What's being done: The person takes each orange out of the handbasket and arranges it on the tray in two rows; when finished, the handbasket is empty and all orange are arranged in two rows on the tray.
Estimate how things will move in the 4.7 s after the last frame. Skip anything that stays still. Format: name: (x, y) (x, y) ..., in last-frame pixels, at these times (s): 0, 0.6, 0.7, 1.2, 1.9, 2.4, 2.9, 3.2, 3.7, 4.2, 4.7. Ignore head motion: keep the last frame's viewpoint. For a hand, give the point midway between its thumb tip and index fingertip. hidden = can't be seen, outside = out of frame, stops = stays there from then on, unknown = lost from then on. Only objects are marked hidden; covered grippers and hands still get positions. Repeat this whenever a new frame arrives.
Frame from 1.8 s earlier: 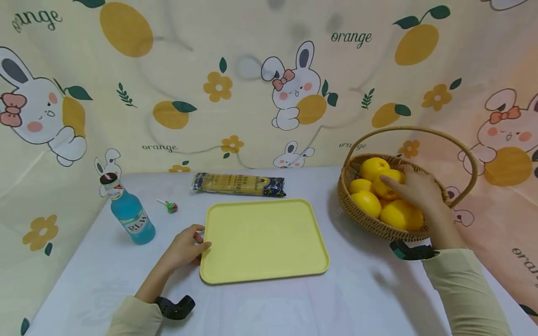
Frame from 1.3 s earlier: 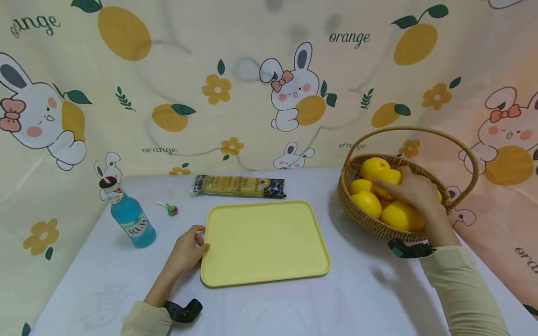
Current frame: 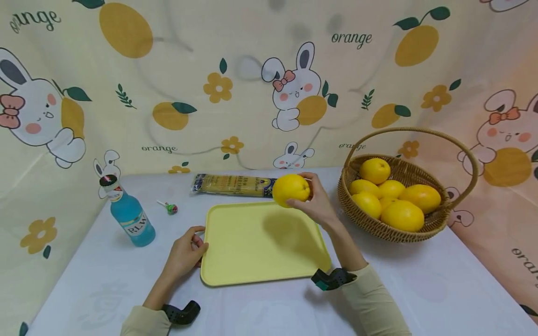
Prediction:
yellow orange: (291, 190) (244, 202) (239, 204) (223, 208) (217, 207) stops
right hand: (298, 187) (249, 199) (244, 200) (226, 204) (223, 207) (224, 204) (258, 188) (308, 179) (374, 165) (385, 165) (382, 166)

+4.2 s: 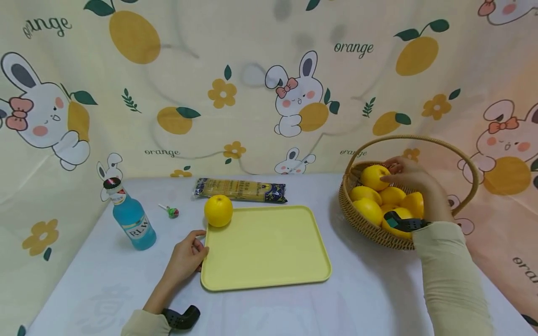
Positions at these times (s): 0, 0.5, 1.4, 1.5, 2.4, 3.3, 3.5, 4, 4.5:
yellow orange: (376, 177) (376, 178) (379, 174) (381, 173) (355, 177) (262, 204) (255, 210) (250, 214) (250, 212)
right hand: (386, 172) (382, 173) (384, 172) (386, 170) (359, 174) (266, 202) (260, 206) (254, 211) (256, 210)

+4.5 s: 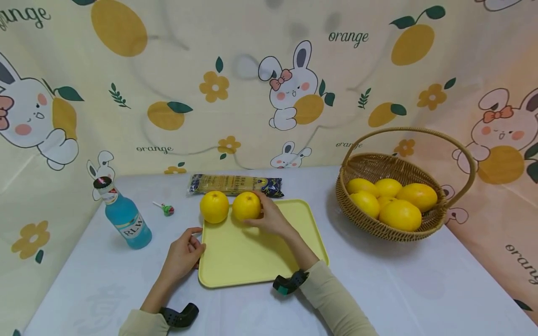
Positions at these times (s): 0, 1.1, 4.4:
yellow orange: (418, 196) (418, 196) (372, 171)
right hand: (253, 206) (254, 206) (374, 170)

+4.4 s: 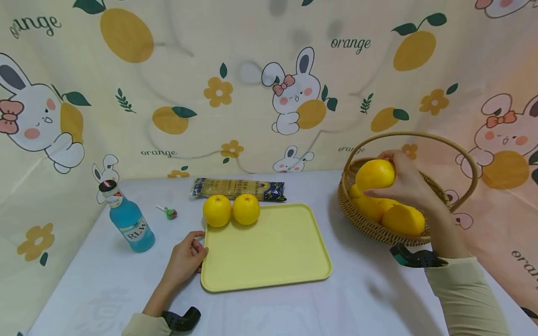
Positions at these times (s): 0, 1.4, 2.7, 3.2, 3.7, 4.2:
yellow orange: (375, 175) (290, 197) (274, 207) stops
right hand: (377, 175) (292, 193) (275, 204) (279, 209) (279, 206) (287, 197)

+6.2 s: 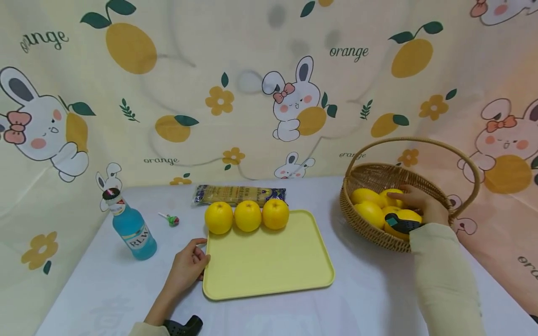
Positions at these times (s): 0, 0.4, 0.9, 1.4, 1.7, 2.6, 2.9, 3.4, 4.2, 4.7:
yellow orange: (392, 198) (393, 198) (396, 198) (389, 178) (378, 175) (336, 190) (322, 195) (307, 198) (305, 212) (303, 213)
right hand: (401, 189) (401, 192) (401, 192) (393, 174) (381, 172) (342, 187) (327, 190) (311, 194) (308, 207) (305, 208)

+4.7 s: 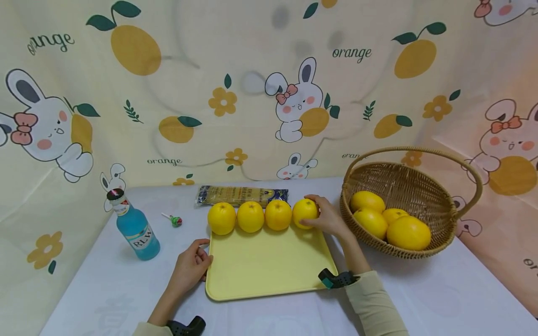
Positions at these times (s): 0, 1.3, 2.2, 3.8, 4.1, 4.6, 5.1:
yellow orange: (367, 202) (367, 202) (367, 202) (368, 197) (372, 192) (376, 188) (342, 196)
right hand: (308, 209) (312, 199) (374, 188) (374, 194) (380, 188) (380, 185) (347, 192)

